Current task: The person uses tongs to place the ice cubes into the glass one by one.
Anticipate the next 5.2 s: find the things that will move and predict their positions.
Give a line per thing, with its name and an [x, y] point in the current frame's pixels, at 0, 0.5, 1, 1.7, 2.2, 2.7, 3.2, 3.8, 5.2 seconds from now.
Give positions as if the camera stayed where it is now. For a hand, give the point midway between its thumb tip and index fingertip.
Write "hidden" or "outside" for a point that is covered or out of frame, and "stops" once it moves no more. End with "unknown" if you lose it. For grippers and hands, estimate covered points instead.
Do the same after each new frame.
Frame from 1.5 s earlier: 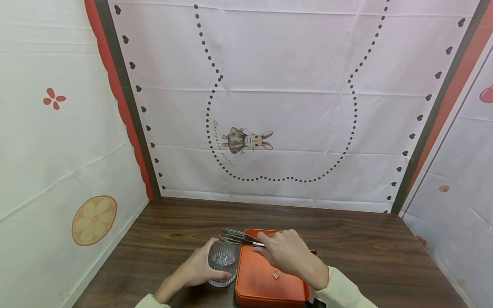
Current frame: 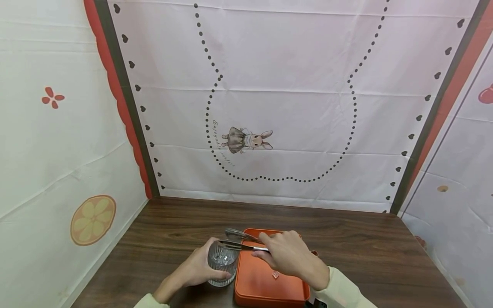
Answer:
metal tongs: [253, 245] [265, 246] [278, 250] [293, 257] [296, 264] [297, 270] [297, 272] [298, 272] [295, 257]
clear ice cube: [276, 275] [276, 275] [276, 275] [276, 275] [276, 275] [276, 275] [276, 275] [276, 273] [272, 254]
right hand: [248, 248] [260, 250] [271, 252] [285, 257] [289, 264] [290, 271] [291, 273] [293, 274] [289, 261]

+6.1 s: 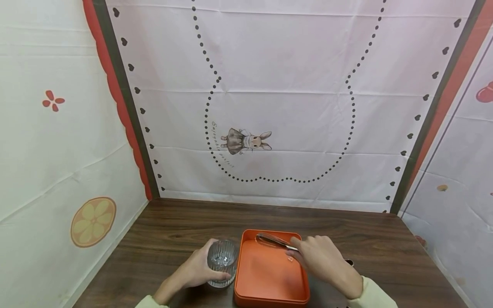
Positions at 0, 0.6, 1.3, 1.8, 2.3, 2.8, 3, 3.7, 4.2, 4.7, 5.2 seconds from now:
metal tongs: [286, 246] [274, 242] [262, 242] [257, 244] [255, 246] [252, 248] [253, 248] [265, 247] [280, 246] [297, 242] [302, 252]
clear ice cube: [260, 240] [247, 235] [235, 236] [230, 238] [228, 240] [225, 243] hidden hidden hidden hidden hidden
right hand: [281, 251] [271, 247] [259, 248] [255, 250] [253, 252] [251, 254] [250, 254] [258, 251] [272, 246] [289, 245] [295, 250]

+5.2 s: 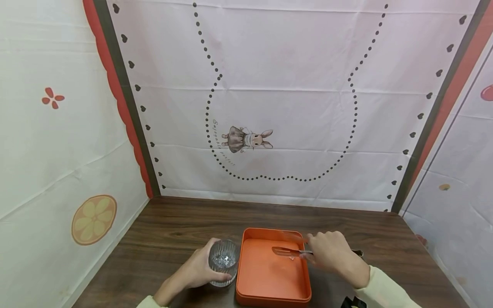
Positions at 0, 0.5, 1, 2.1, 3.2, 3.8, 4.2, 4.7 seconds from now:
metal tongs: [303, 251] [302, 255] [301, 258] [300, 257] [293, 242] [290, 240] [282, 238] [268, 238]
clear ice cube: [292, 257] [292, 257] [292, 257] [287, 256] [276, 238] [272, 235] [264, 232] [249, 233]
right hand: [296, 249] [298, 259] [298, 262] [296, 260] [287, 246] [282, 243] [275, 242] [262, 242]

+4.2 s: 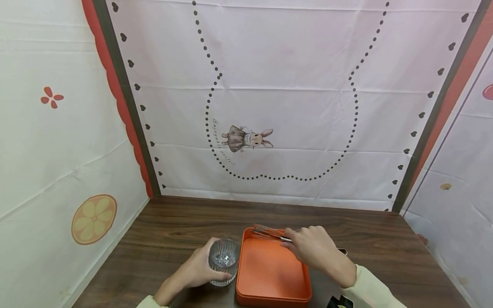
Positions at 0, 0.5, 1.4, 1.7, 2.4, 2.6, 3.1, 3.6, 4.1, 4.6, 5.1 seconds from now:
metal tongs: [282, 238] [268, 238] [255, 240] [254, 241] [258, 243] [267, 244] [289, 240] [315, 238] [327, 238] [324, 243] [322, 244]
clear ice cube: [264, 232] [249, 233] [236, 235] [234, 236] hidden hidden hidden hidden hidden hidden hidden
right hand: [275, 241] [262, 242] [251, 245] [250, 246] [253, 247] [258, 245] [278, 241] [299, 236] [314, 236] [315, 242] [314, 246]

